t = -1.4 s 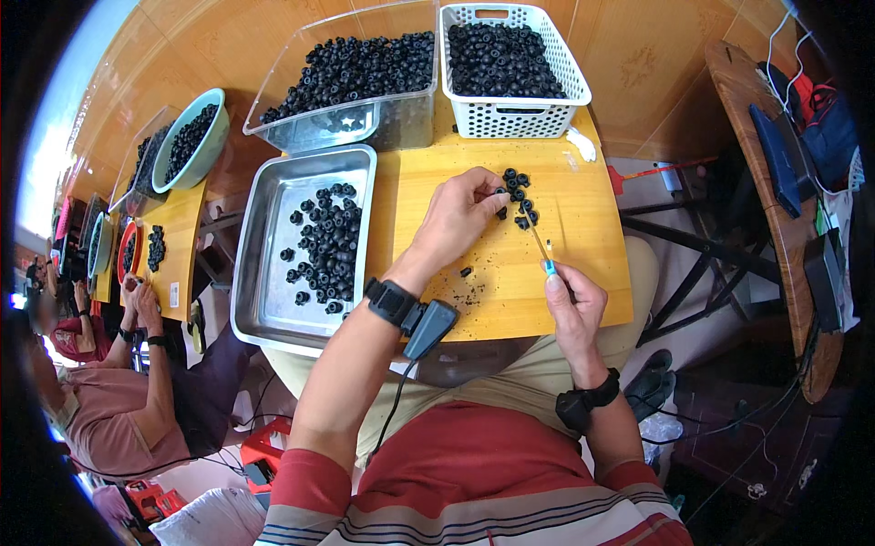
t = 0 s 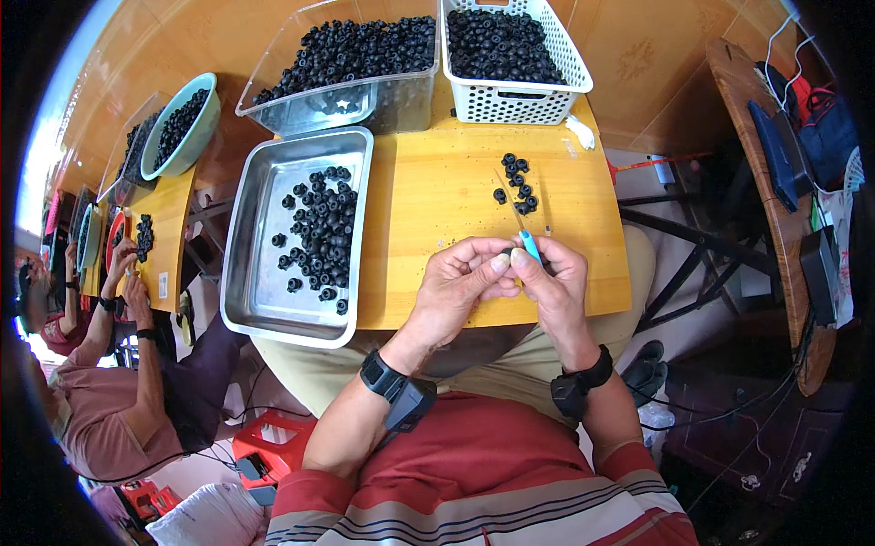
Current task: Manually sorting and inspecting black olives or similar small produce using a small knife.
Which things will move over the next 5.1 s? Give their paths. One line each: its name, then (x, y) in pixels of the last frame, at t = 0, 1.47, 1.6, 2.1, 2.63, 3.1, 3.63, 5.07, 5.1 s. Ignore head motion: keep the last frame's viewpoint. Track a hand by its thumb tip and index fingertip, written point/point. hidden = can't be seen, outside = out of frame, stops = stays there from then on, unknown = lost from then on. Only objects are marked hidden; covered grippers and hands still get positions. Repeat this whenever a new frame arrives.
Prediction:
small knife with blue handle: (525, 235) (502, 273) (494, 274) (499, 276) (521, 258) (545, 249) (545, 252) (520, 264) (520, 264)
small black round piece: (507, 255) (470, 252) (461, 254) (447, 266) (415, 277) hidden hidden hidden hidden
small black round piece: (499, 195) (499, 195) (499, 195) (499, 195) (499, 195) (499, 195) (500, 196) (490, 242) (490, 242)
left hand: (497, 259)/(510, 245) (457, 260)/(466, 248) (449, 263)/(457, 250) (433, 269)/(444, 257) (405, 282)/(405, 270) (368, 242)/(361, 226) (496, 208)/(495, 191) (477, 245)/(484, 236) (476, 245)/(483, 238)
right hand: (517, 254)/(508, 248) (505, 285)/(508, 266) (499, 285)/(502, 269) (502, 291)/(502, 271) (524, 272)/(524, 258) (547, 261)/(543, 254) (551, 265)/(545, 256) (522, 279)/(524, 266) (522, 279)/(524, 266)

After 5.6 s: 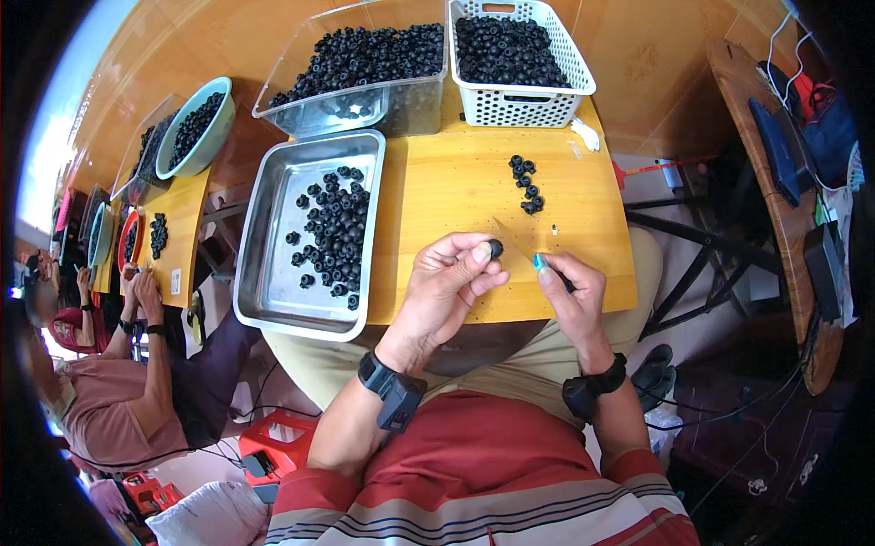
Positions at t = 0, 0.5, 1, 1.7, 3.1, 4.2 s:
small knife with blue handle: (536, 259) (523, 273) (537, 252) (558, 243) (561, 244) (535, 253)
small black round piece: (494, 248) (489, 254) (471, 275) hidden hidden hidden
small black round piece: (515, 161) (515, 161) (515, 161) (515, 161) (505, 170) (495, 222)
left hand: (480, 250)/(491, 244) (474, 258)/(485, 246) (459, 276)/(464, 264) (421, 238)/(417, 221) (503, 178)/(504, 166) (483, 224)/(496, 212)
right hand: (537, 271)/(534, 260) (526, 286)/(528, 265) (539, 265)/(537, 255) (562, 253)/(551, 249) (567, 255)/(553, 254) (538, 265)/(538, 255)

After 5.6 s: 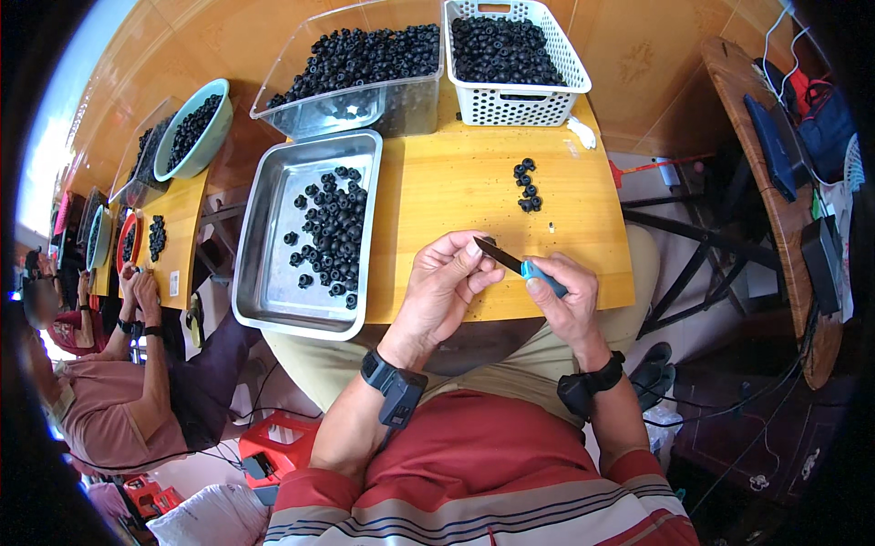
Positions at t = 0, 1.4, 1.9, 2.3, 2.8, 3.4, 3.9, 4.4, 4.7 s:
small knife with blue handle: (522, 268) (551, 242) (556, 245) (559, 243) (555, 243) (531, 255) (523, 260) (525, 262) (531, 254)
small black round piece: (528, 164) (528, 164) (532, 169) (520, 156) (499, 213) (495, 228) (497, 230) (497, 235) (495, 238)
left hand: (471, 246)/(484, 238) (513, 169)/(506, 154) (526, 175)/(527, 166) (521, 167)/(516, 157) (503, 221)/(502, 209) (484, 230)/(491, 219) (481, 238)/(491, 227) stops
right hand: (526, 281)/(528, 262) (557, 256)/(547, 251) (560, 257)/(550, 255) (564, 255)/(550, 252) (560, 255)/(549, 252) (535, 268)/(534, 257) (527, 274)/(531, 259) stops

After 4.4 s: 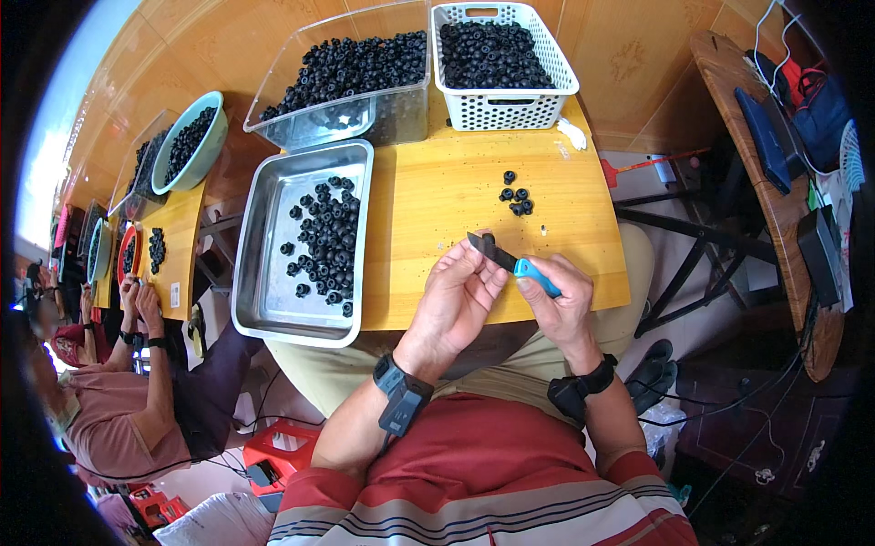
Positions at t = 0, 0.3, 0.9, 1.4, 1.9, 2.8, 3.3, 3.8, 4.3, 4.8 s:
small knife with blue handle: (517, 266) (522, 258) (535, 245) (535, 244) (540, 243) (550, 243) (538, 248) (522, 256) (532, 246) (525, 266)
small black round piece: (488, 240) (486, 243) (421, 258) (310, 245) hidden hidden hidden hidden hidden hidden
small black round piece: (509, 176) (509, 176) (509, 176) (509, 176) (509, 176) (490, 170) (489, 215) (488, 226) (493, 238) (485, 244)
left hand: (474, 248)/(486, 236) (471, 248)/(484, 238) (413, 263)/(413, 246) (314, 251)/(307, 243) (468, 204)/(456, 192) (491, 178)/(488, 171) (478, 215)/(485, 205) (474, 228)/(483, 222) (477, 237)/(485, 233) (471, 241)/(479, 237)
right hand: (518, 280)/(526, 260) (520, 277)/(528, 260) (538, 259)/(538, 249) (537, 259)/(537, 250) (543, 256)/(541, 249) (552, 257)/(548, 251) (540, 261)/(538, 253) (525, 270)/(527, 258) (535, 258)/(534, 252) (527, 279)/(527, 263)

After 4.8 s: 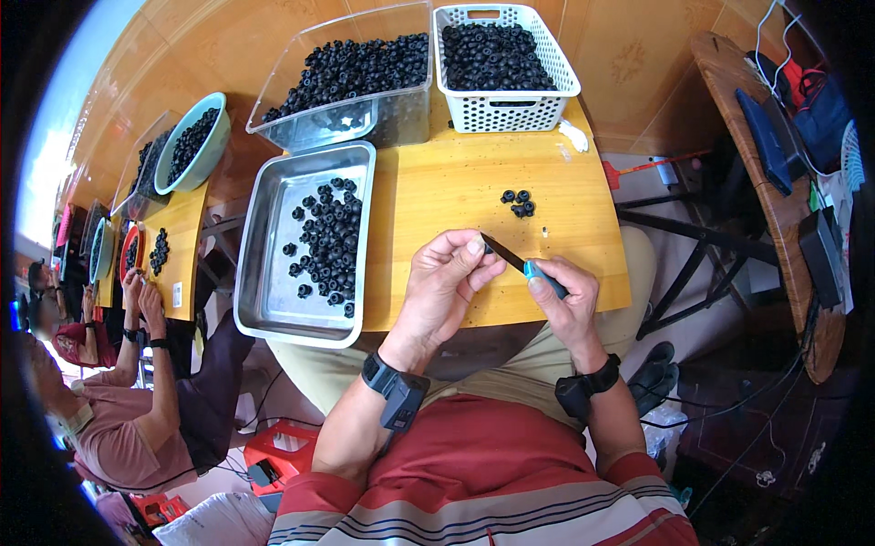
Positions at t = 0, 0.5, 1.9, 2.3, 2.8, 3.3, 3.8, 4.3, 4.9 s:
small knife with blue handle: (526, 268) (526, 262) (556, 246) (556, 246) (544, 248) (525, 259) (525, 261) (529, 260) (520, 269)
small black round piece: (509, 195) (509, 195) (508, 198) (498, 203) (490, 221) (491, 226) (492, 231) (485, 238) (486, 240)
left hand: (472, 242)/(481, 238) (467, 252)/(475, 249) (505, 206)/(501, 193) (499, 206)/(497, 206) (478, 214)/(495, 214) (477, 228)/(494, 224) (478, 232)/(492, 229) (470, 234)/(487, 231) (470, 240)/(483, 237)
right hand: (529, 280)/(529, 265) (530, 274)/(529, 263) (562, 258)/(549, 255) (560, 258)/(548, 254) (547, 261)/(541, 254) (527, 271)/(530, 259) (527, 274)/(532, 262) (533, 272)/(535, 260) (522, 282)/(528, 265)

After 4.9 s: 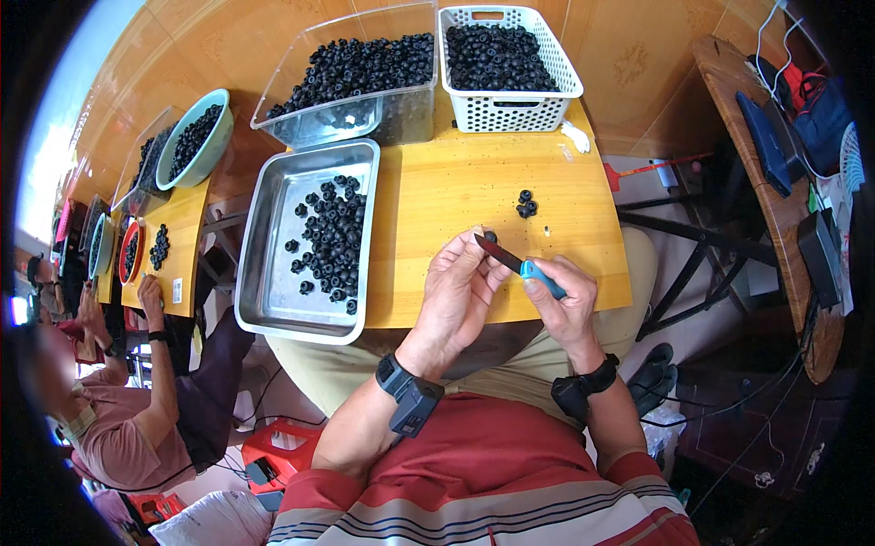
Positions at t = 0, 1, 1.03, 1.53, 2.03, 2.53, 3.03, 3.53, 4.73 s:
small knife with blue handle: (522, 268) (544, 247) (546, 247) (569, 242) (567, 243) (546, 250) (527, 264) (536, 253) (530, 261)
small black round piece: (522, 210) (522, 210) (522, 210) (522, 210) (518, 218) (504, 238) (502, 244) (511, 261) (492, 270)
left hand: (473, 238)/(486, 234) (351, 233)/(343, 220) (360, 233)/(353, 220) (525, 228)/(516, 210) (519, 230)/(510, 218) (497, 243)/(500, 229) (490, 248)/(494, 241) (494, 263)/(499, 253) (479, 269)/(486, 261)
right hand: (524, 280)/(531, 263) (546, 261)/(545, 253) (547, 260)/(546, 252) (573, 254)/(559, 248) (572, 256)/(557, 250) (550, 261)/(546, 253) (530, 276)/(531, 263) (538, 265)/(537, 258) (531, 277)/(531, 264)

